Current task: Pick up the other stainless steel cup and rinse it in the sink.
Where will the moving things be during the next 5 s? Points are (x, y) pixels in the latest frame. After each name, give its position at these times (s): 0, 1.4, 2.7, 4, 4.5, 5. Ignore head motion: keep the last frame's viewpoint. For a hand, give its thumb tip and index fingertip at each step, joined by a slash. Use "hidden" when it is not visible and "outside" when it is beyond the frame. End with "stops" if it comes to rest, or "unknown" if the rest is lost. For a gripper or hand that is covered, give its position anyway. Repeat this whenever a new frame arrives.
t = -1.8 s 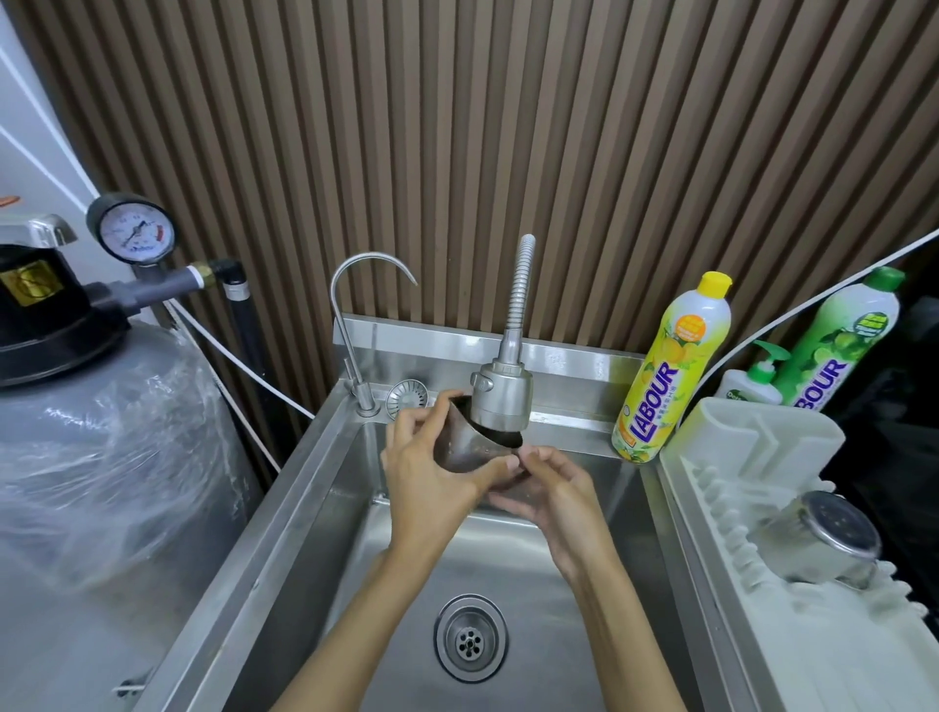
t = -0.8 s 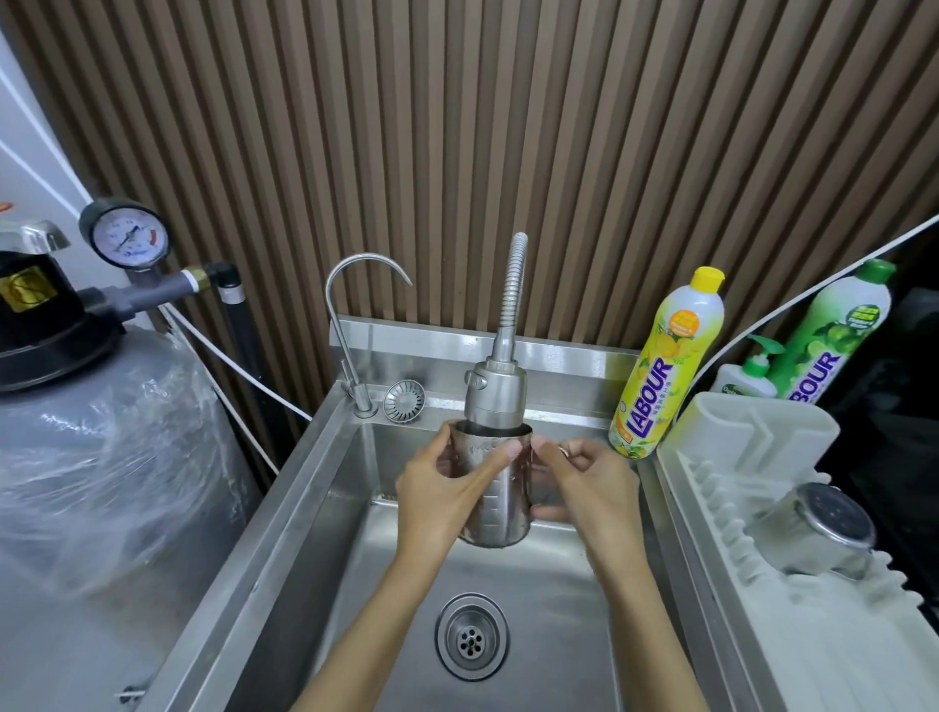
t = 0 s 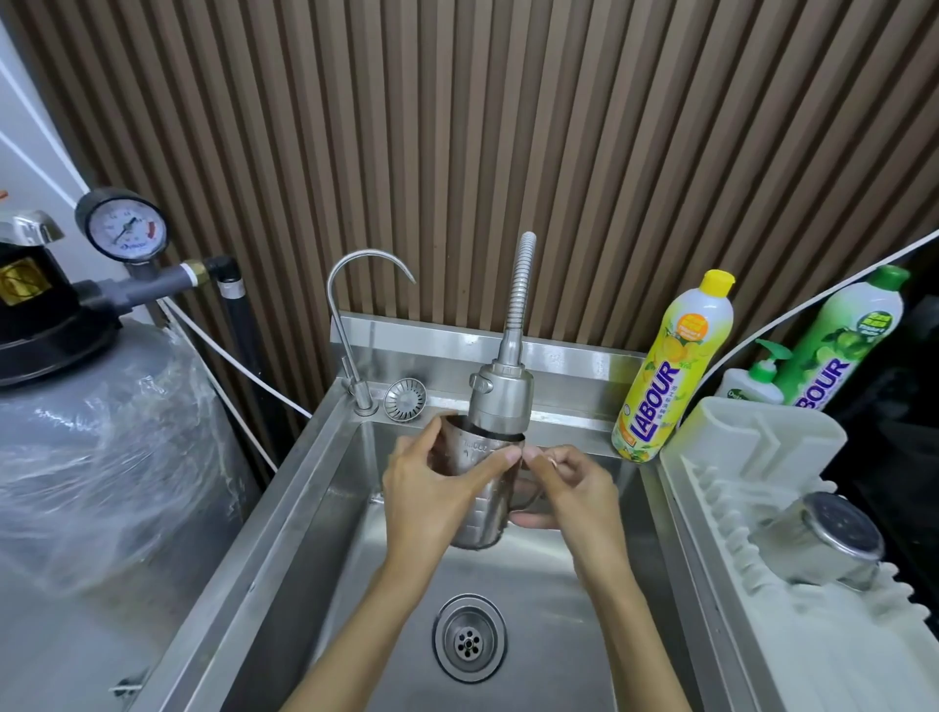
stainless steel cup with handle: (478, 482) (498, 429) (502, 498) (480, 434) (489, 460) (492, 469)
left hand: (526, 458)/(484, 427) (530, 469)/(487, 388) (527, 466)/(504, 448) (509, 466)/(479, 393) (447, 512)/(457, 506) (486, 533)/(483, 503)
right hand: (524, 448)/(527, 470) (532, 442)/(547, 454) (540, 441)/(552, 468) (524, 442)/(537, 453) (485, 474)/(471, 457) (517, 457)/(508, 447)

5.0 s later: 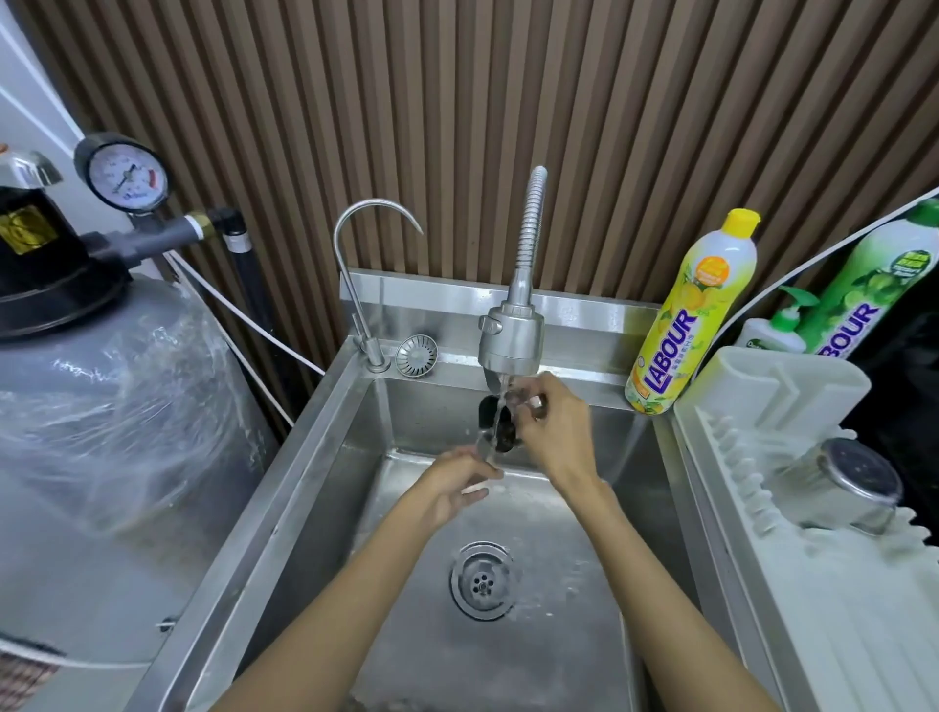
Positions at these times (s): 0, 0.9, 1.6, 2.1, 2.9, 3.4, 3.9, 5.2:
stainless steel cup with handle: (503, 417) (495, 408) (520, 448) (507, 390) (501, 388) (514, 391) (496, 428) (496, 392)
left hand: (498, 480)/(495, 451) (532, 424)/(487, 358) (557, 451)/(508, 419) (528, 422)/(487, 345) (531, 422)/(491, 339) (540, 432)/(499, 378) (541, 416)/(484, 373) (548, 408)/(481, 327)
right hand: (528, 404)/(519, 395) (542, 400)/(549, 411) (546, 407)/(566, 422) (536, 404)/(542, 412) (534, 399)/(544, 408) (563, 380)/(567, 380) (537, 394)/(538, 408) (538, 389)/(539, 405)

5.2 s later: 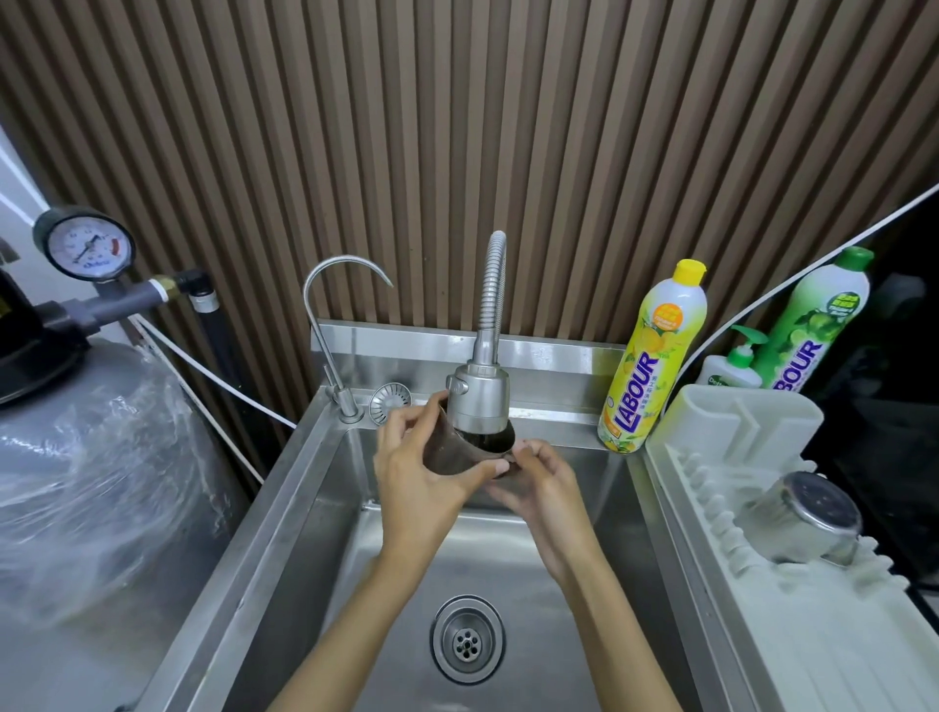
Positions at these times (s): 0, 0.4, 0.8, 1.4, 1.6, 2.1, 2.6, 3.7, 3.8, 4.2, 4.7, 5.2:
stainless steel cup with handle: (467, 448) (481, 435) (454, 455) (474, 437) (465, 453) (480, 440) (479, 489) (479, 445) (475, 439) (475, 483) (474, 440) (483, 457)
left hand: (518, 463)/(449, 384) (520, 472)/(471, 404) (503, 465)/(449, 397) (510, 464)/(461, 387) (508, 471)/(457, 405) (515, 478)/(477, 408) (508, 486)/(475, 439) (511, 480)/(488, 430) (508, 475)/(466, 406) (517, 473)/(470, 433) (505, 474)/(463, 394) (508, 499)/(486, 446)
right hand: (508, 441)/(510, 459) (529, 423)/(527, 415) (500, 441)/(502, 460) (509, 439)/(517, 446) (503, 452)/(507, 466) (523, 440)/(535, 446) (516, 451)/(527, 469) (522, 435)/(523, 429) (514, 436)/(523, 440) (518, 446)/(522, 462) (508, 454)/(520, 462) (527, 448)/(530, 453)

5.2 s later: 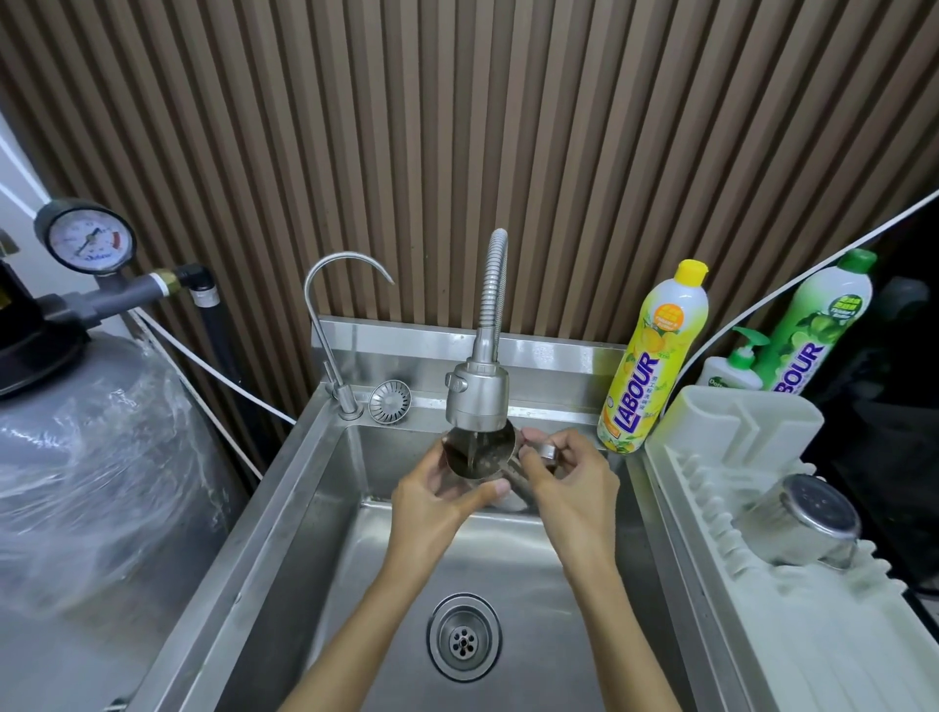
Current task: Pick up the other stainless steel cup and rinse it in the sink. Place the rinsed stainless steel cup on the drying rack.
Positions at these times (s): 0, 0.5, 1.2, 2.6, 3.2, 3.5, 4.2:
stainless steel cup with handle: (481, 455) (457, 473) (452, 444) (493, 498) (930, 578) (906, 603) (892, 597)
left hand: (506, 497)/(485, 444) (500, 464)/(461, 420) (500, 461)/(450, 386) (492, 553)/(484, 487) (807, 573)/(844, 514) (818, 597)/(848, 542) (622, 490)/(626, 472)
right hand: (526, 446)/(529, 451) (500, 450)/(500, 468) (494, 447)/(496, 463) (473, 525)/(499, 477) (846, 581)/(916, 556) (822, 599)/(876, 579) (719, 484)/(736, 455)

